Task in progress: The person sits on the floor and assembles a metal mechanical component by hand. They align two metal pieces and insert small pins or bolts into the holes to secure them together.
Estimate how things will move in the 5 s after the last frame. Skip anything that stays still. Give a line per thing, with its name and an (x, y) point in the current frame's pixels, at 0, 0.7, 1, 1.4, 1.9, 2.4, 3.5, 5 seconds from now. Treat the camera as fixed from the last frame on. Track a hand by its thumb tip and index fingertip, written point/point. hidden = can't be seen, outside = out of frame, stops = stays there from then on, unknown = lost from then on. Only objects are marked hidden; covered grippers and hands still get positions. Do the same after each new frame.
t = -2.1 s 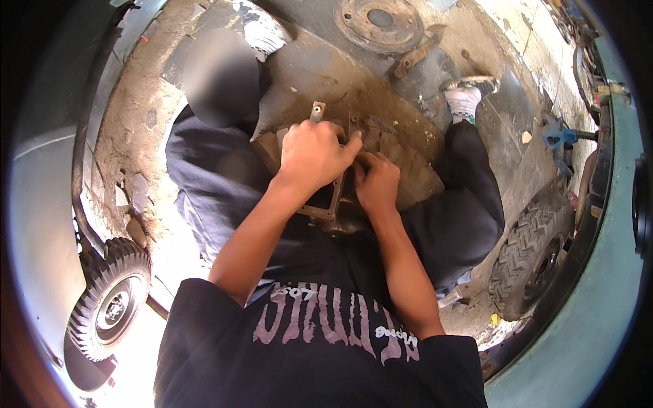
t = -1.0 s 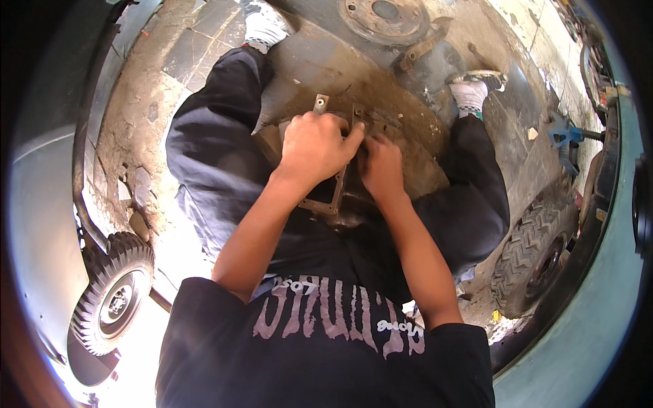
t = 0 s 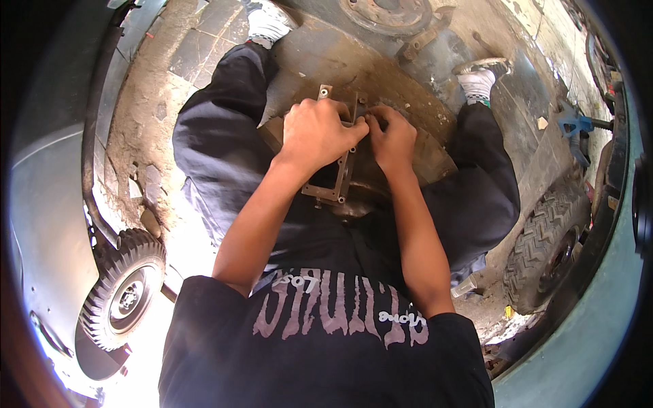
metal gearbox housing with rectangular opening: (352, 165) (350, 163) (349, 166) (350, 164) (348, 166) (348, 168) (344, 164) (353, 141)
left hand: (359, 120)/(341, 119) (355, 118)/(339, 115) (355, 119)/(339, 115) (355, 116)/(340, 112) (357, 116)/(339, 115) (357, 118)/(339, 115) (352, 117)/(336, 114) (346, 82)/(329, 80)
right hand: (372, 118)/(376, 112) (353, 184)/(354, 175) (352, 174)/(355, 164) (351, 177)/(354, 170) (354, 158)/(360, 152) (354, 169)/(361, 167) (351, 158)/(357, 153) (356, 186)/(357, 160)

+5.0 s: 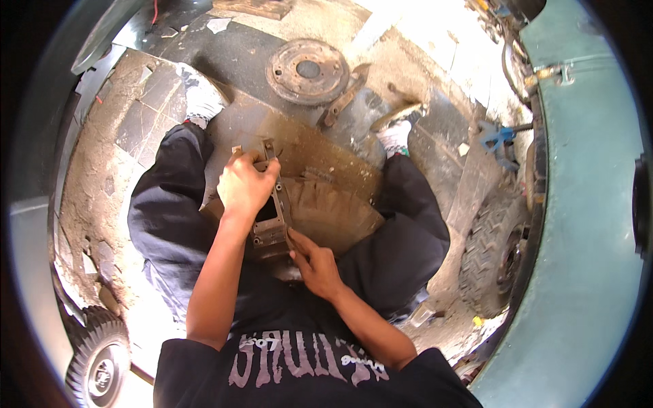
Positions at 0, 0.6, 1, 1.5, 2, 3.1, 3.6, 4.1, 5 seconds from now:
metal gearbox housing with rectangular opening: (286, 212) (281, 214) (278, 213) (275, 214) (273, 211) (272, 212) (268, 214) (262, 216) (263, 212)
left hand: (274, 160)/(259, 159) (278, 160)/(263, 160) (276, 160)/(261, 159) (272, 159)/(259, 158) (271, 159)/(257, 158) (259, 144)/(252, 159) (256, 142)/(256, 146) (257, 146)/(275, 149) (261, 151)/(258, 161)
right hand: (294, 252)/(292, 228) (296, 246)/(294, 223) (292, 242)/(290, 221) (292, 244)/(289, 222) (281, 235)/(285, 195) (296, 228)/(282, 192) (285, 245)/(288, 201) (261, 224)/(281, 173) (275, 237)/(287, 196)

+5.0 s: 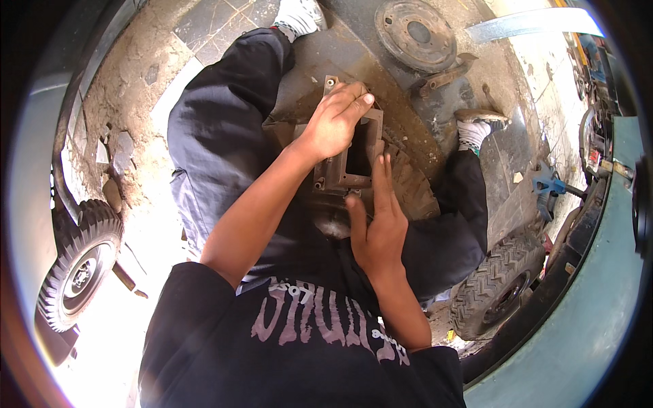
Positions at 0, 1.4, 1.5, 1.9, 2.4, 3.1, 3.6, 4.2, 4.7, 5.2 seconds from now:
small piece of sandpaper: hidden (375, 124) (376, 122) (375, 118) (370, 130) (355, 167) (356, 152) (379, 126) (386, 103) (384, 101)
left hand: (370, 98)/(358, 105) (379, 98)/(361, 109) (381, 98)/(362, 109) (377, 99)/(370, 98) (374, 91)/(364, 92) (358, 85)/(354, 78) (361, 85)/(359, 75) (381, 79)/(370, 86) stops
right hand: (351, 196)/(384, 158) (379, 131)/(383, 133) (379, 126)/(381, 129) (378, 120)/(381, 125) (373, 128)/(377, 135) (362, 165)/(365, 170) (365, 153)/(367, 158) (381, 124)/(381, 132) (387, 98)/(388, 106) (386, 98)/(386, 108)

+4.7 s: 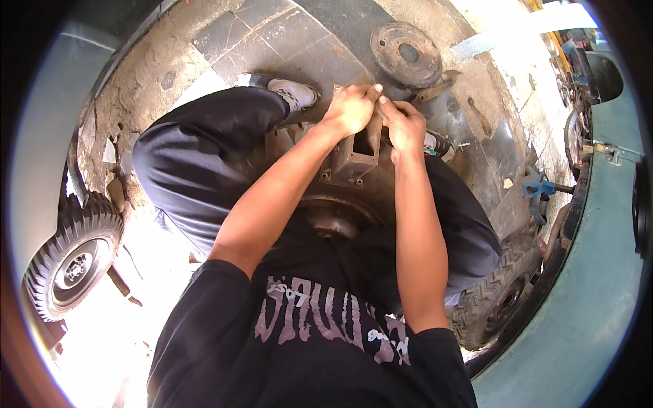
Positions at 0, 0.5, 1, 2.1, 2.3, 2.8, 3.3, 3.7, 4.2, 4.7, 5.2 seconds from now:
small piece of sandpaper: (379, 106) (377, 104) (373, 103) (375, 127) (373, 129) (372, 133) (372, 126) (395, 126) (373, 110) (368, 141) (370, 154)
left hand: (379, 88)/(371, 96) (378, 85)/(368, 96) (372, 82)/(364, 96) (366, 83)/(361, 96) (366, 84)/(361, 98) (367, 86)/(361, 98) (370, 90)/(361, 99) (370, 87)/(358, 99) (371, 89)/(362, 100) (375, 91)/(361, 100) (390, 97)/(362, 112)
right hand: (379, 101)/(381, 109) (379, 101)/(379, 111) (376, 105)/(378, 115) (379, 131)/(383, 128) (376, 131)/(380, 125) (372, 128)/(377, 126) (373, 124)/(379, 125) (394, 125)/(388, 125) (377, 113)/(377, 121) (371, 138)/(372, 146) (370, 149)/(373, 157)

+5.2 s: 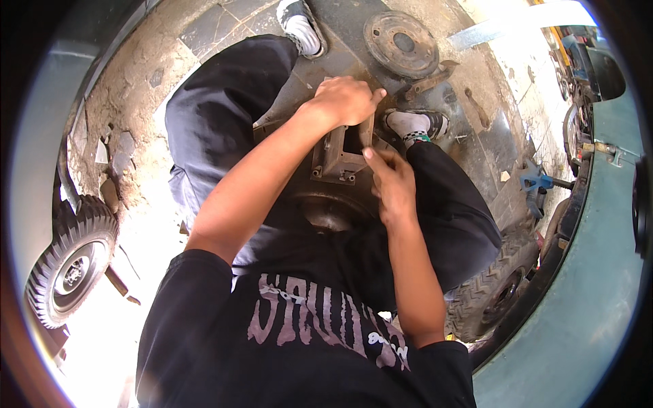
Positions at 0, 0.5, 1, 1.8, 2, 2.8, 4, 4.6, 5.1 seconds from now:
small piece of sandpaper: (365, 150) (368, 155) (369, 135) (367, 133) (365, 130) (369, 127) (370, 130) (371, 141) (371, 129)
right hand: (365, 145)/(369, 152) (368, 145)/(370, 156) (371, 139)/(371, 149) (370, 135)/(369, 144) (368, 132)/(369, 140) (372, 124)/(373, 134) (373, 127)/(373, 133) (372, 140)/(373, 144) (374, 129)/(375, 133)

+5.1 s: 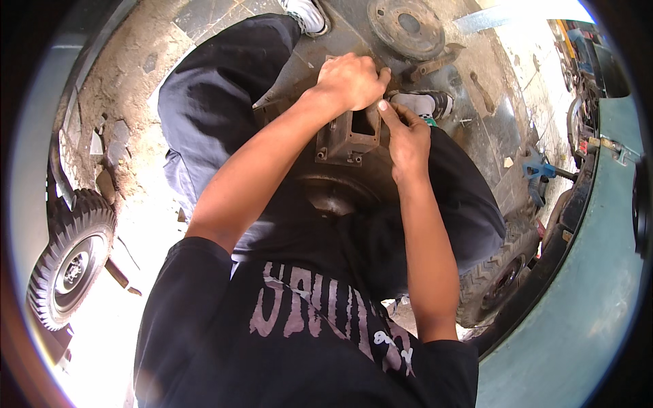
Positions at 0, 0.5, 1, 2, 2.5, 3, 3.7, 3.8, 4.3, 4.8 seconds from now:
small piece of sandpaper: (375, 109) (372, 117) (375, 120) (378, 125) (378, 124) (377, 121) (372, 139) (372, 115) (369, 121) (401, 137)
left hand: (389, 72)/(361, 83) (387, 71)/(362, 83) (390, 73)/(363, 85) (389, 75)/(367, 84) (388, 75)/(368, 86) (387, 76)/(365, 86) (378, 73)/(358, 81) (379, 73)/(361, 82) (377, 70)/(359, 80) (381, 67)/(362, 67)
right hand: (379, 109)/(380, 114) (377, 120)/(379, 123) (378, 121)/(381, 124) (381, 127)/(388, 129) (382, 128)/(385, 133) (380, 118)/(383, 121) (371, 132)/(373, 135) (373, 114)/(376, 117) (371, 120)/(372, 125) (403, 130)/(392, 128)

